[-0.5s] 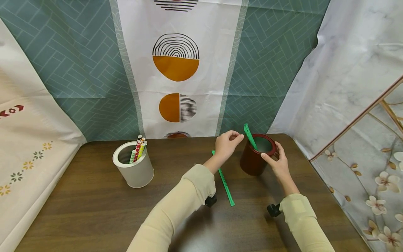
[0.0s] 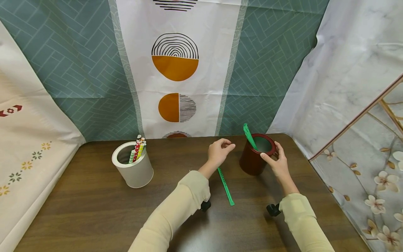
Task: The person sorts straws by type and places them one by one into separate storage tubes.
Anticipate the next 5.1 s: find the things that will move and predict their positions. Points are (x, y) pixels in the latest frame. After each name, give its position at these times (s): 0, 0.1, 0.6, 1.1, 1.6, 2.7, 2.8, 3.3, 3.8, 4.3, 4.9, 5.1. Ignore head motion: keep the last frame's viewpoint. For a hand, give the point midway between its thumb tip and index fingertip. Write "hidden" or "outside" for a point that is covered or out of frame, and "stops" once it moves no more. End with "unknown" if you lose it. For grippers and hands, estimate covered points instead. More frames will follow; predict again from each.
green wrapped straw: (222, 178) (222, 178) (222, 178) (223, 178) (223, 182) (222, 189) (221, 189) (216, 190) (212, 188) (216, 173) (222, 150) (223, 144)
left hand: (232, 145) (230, 147) (225, 158) (223, 167) (221, 171) (217, 172) (217, 172) (214, 173) (213, 172) (213, 155) (212, 137) (211, 132)

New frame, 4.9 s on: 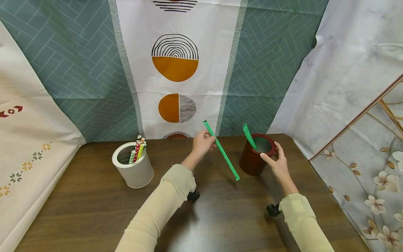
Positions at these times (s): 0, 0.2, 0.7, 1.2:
green wrapped straw: (222, 150) (223, 144) (228, 130) (238, 129)
left hand: (212, 138) (210, 132) (213, 121) (227, 120)

